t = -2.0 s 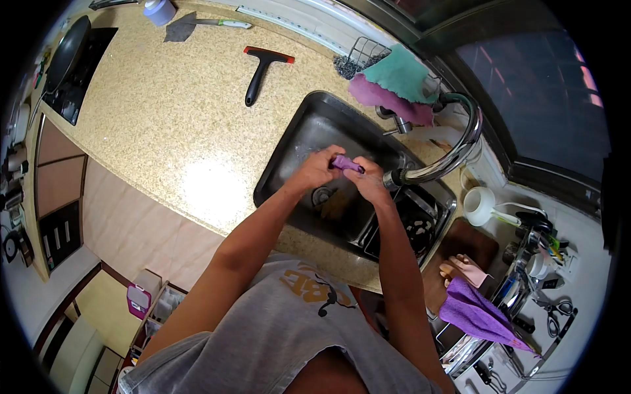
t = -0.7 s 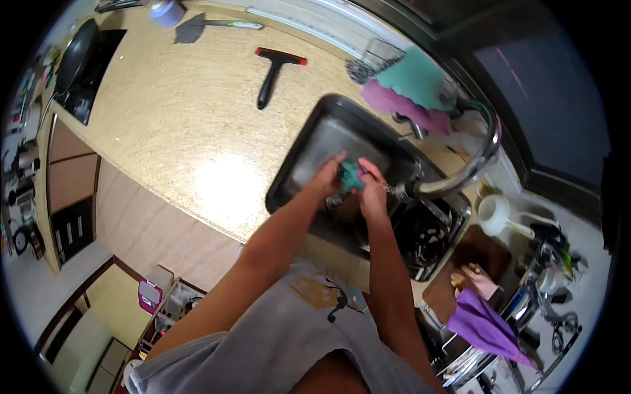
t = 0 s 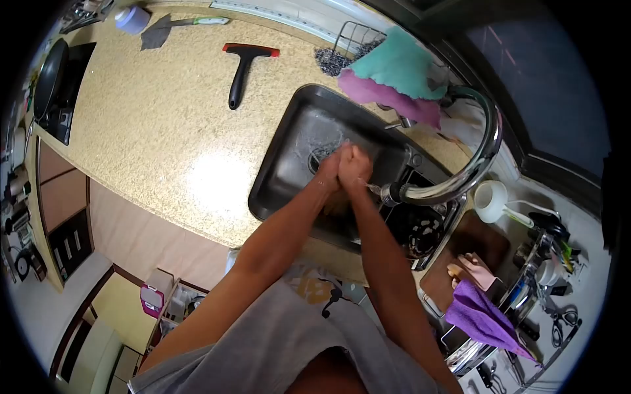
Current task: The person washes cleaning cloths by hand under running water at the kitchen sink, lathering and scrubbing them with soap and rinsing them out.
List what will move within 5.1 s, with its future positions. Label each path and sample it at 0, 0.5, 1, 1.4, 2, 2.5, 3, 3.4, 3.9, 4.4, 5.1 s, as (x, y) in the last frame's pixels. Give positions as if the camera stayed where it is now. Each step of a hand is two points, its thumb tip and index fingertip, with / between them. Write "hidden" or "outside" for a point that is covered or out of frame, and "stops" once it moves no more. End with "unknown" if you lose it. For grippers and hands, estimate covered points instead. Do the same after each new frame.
two-sided purple and green cleaning cloth: hidden hidden (346, 177) (352, 175) (337, 171) (337, 168) (337, 166) (337, 172) (343, 173) stops
left hand: (343, 143)/(354, 151) (339, 145)/(351, 156) (342, 145)/(349, 158) (346, 149)/(347, 159) (330, 146)/(339, 156) (343, 149)/(351, 156) (329, 143)/(336, 152) (321, 174)/(329, 167) (328, 166)/(338, 155) (336, 152)/(336, 147) (346, 147)/(357, 150)
right hand: (347, 146)/(347, 155) (332, 159)/(337, 168) (349, 149)/(347, 153) (354, 146)/(357, 149) (348, 169)/(348, 158) (348, 144)/(349, 156) (343, 155)/(348, 154) (349, 157)/(350, 152) (353, 171)/(349, 162) (356, 168)/(353, 153) (350, 139)/(354, 142)

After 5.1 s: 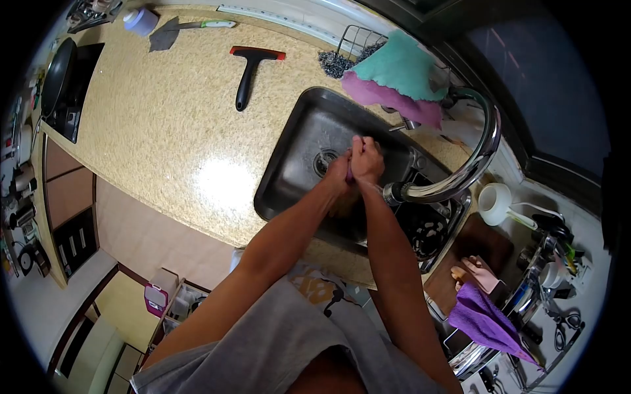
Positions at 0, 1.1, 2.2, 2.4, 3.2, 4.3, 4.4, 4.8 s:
two-sided purple and green cleaning cloth: (349, 171) hidden hidden (333, 133) hidden (352, 197) (354, 196) (351, 173)
left hand: (350, 149)/(361, 152) (380, 154)/(383, 157) (346, 141)/(364, 146) (337, 127)/(351, 133) (343, 147)/(350, 155) (354, 154)/(362, 163) (360, 155)/(365, 164) (355, 159)/(354, 156)
right hand: (354, 141)/(358, 144) (328, 171)/(332, 175) (346, 141)/(345, 134) (345, 151)/(348, 146) (341, 152)/(344, 162) (365, 159)/(368, 161) (373, 160)/(378, 162) (360, 170)/(363, 165)

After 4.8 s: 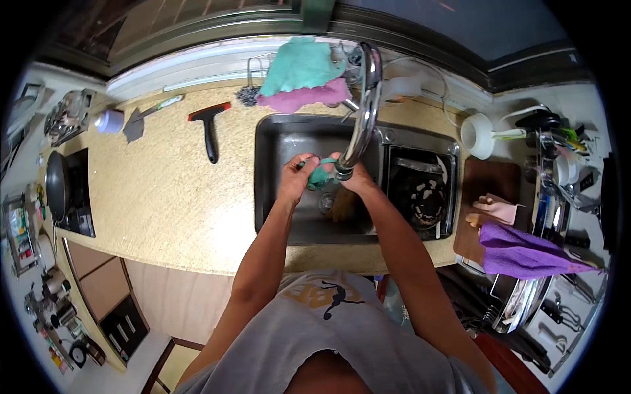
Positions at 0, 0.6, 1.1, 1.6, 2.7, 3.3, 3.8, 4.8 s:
left hand: (316, 160)/(316, 158) (308, 171)/(314, 155) (314, 158)/(322, 156) (313, 157)/(324, 155) (295, 161)/(308, 167) (321, 181)/(327, 188) (325, 153)/(330, 154) (347, 194)/(344, 190)
right hand: (325, 167)/(328, 162) (322, 169)/(315, 158) (310, 184)/(307, 179) (315, 151)/(319, 160) (331, 167)/(317, 156) (321, 163)/(320, 153) (338, 175)/(335, 165) (345, 187)/(336, 174)

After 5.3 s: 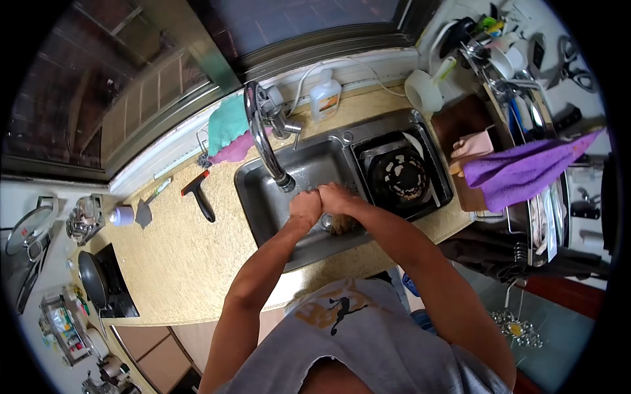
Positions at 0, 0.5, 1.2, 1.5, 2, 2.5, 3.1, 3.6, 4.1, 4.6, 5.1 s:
two-sided purple and green cleaning cloth: hidden hidden hidden hidden (322, 215) (325, 217) (327, 219) (315, 199) (309, 205) (305, 205) (310, 222)
left hand: (318, 203)/(312, 200) (324, 220)/(319, 217) (318, 202)/(314, 201) (321, 216)/(321, 213) (336, 227)/(326, 223) (318, 211)/(312, 209) (318, 209)/(316, 207) (310, 200)/(313, 197) (292, 214)/(284, 206) (282, 214)/(282, 215) (319, 195)/(327, 191)
right hand: (320, 202)/(319, 193) (323, 213)/(316, 200) (326, 223)/(330, 222) (321, 230)/(322, 220) (325, 212)/(328, 206) (331, 220)/(328, 214) (317, 235)/(327, 233) (313, 215)/(318, 197) (321, 194)/(318, 187) (325, 195)/(330, 183) (330, 209)/(328, 196)

